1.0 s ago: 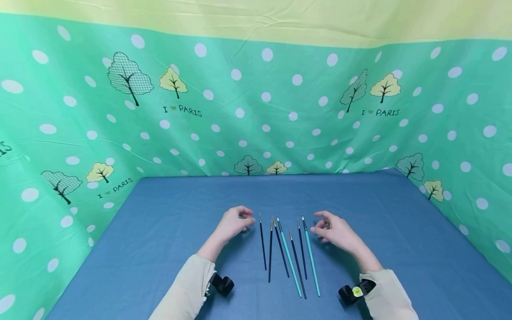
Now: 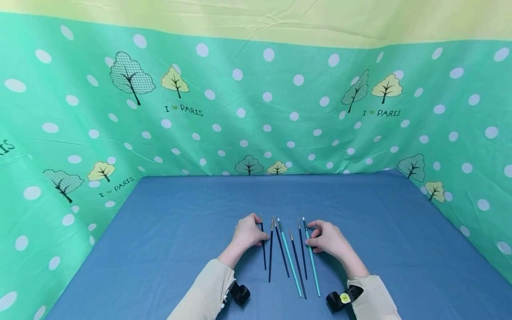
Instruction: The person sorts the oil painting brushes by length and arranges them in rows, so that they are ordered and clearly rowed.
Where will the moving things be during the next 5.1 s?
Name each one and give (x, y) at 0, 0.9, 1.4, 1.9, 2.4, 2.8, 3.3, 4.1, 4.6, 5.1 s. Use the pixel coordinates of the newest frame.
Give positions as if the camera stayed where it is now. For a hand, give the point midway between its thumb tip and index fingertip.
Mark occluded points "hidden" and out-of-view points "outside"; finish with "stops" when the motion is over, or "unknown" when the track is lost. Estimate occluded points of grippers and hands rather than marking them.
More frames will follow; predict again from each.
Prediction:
thin dark blue paintbrush: (263, 244) (261, 242) (258, 239) (250, 232) (236, 221) (223, 214) (212, 209) (202, 206) stops
left hand: (262, 232) (260, 231) (259, 229) (250, 220) (235, 211) (221, 204) (208, 200) (199, 197) stops

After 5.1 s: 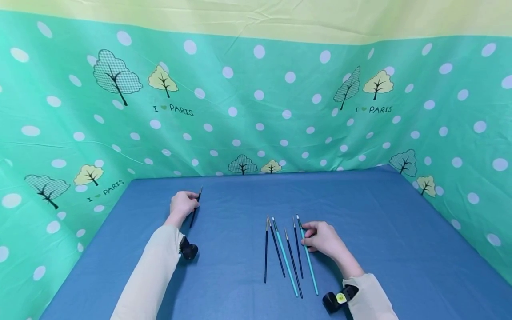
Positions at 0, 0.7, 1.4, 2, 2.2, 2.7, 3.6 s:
left hand: (193, 200) (193, 200) (205, 202) (235, 213) (244, 219) (262, 235) (267, 243)

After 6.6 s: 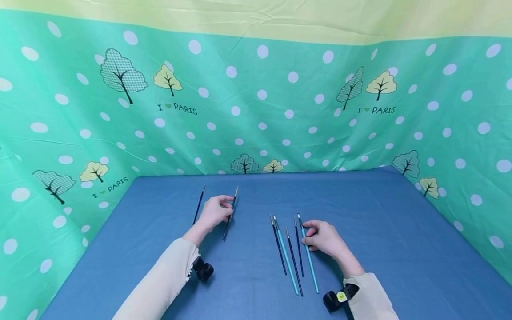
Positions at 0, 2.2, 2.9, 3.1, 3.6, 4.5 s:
thin dark blue paintbrush: (230, 215) (206, 204) stops
left hand: (229, 206) (203, 198) (207, 198) (212, 200) (224, 202) (262, 225)

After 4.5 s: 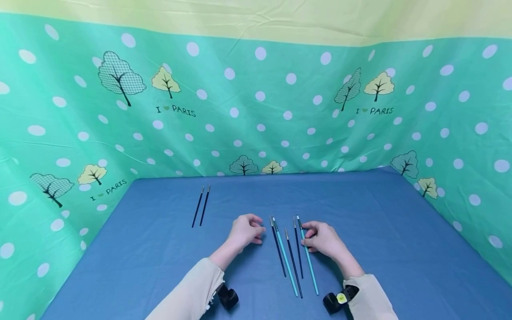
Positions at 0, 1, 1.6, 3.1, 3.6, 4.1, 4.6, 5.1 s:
thin dark blue paintbrush: (278, 249) (278, 249) (278, 249) (270, 242) (265, 237) (246, 226) (232, 218) (220, 211)
left hand: (261, 227) (274, 236) (274, 237) (269, 231) (264, 226) (243, 217) (229, 210) (217, 204)

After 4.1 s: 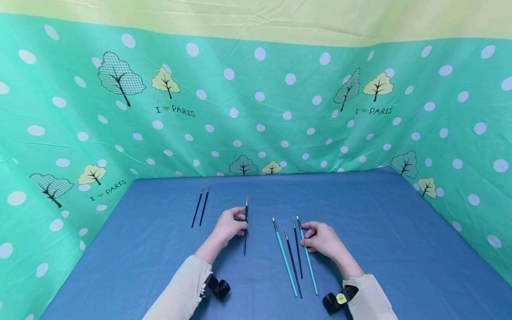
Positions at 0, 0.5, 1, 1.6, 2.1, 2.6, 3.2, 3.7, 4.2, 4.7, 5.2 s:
thin dark blue paintbrush: (246, 226) (232, 218) (220, 211) (212, 206) stops
left hand: (243, 217) (229, 210) (216, 204) (207, 201) (206, 200) (208, 202) (208, 201) (222, 207) (245, 217) (266, 230) (276, 234)

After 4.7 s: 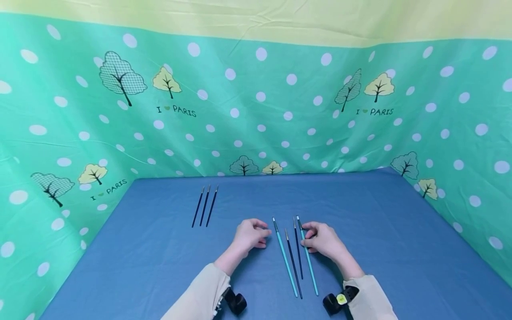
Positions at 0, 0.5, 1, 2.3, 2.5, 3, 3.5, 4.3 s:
long turquoise paintbrush: (286, 257) (286, 257) (285, 257) (278, 257) (276, 258) (271, 257) (250, 255) (221, 257)
left hand: (267, 230) (276, 235) (279, 236) (277, 236) (276, 236) (273, 236) (252, 233) (222, 233)

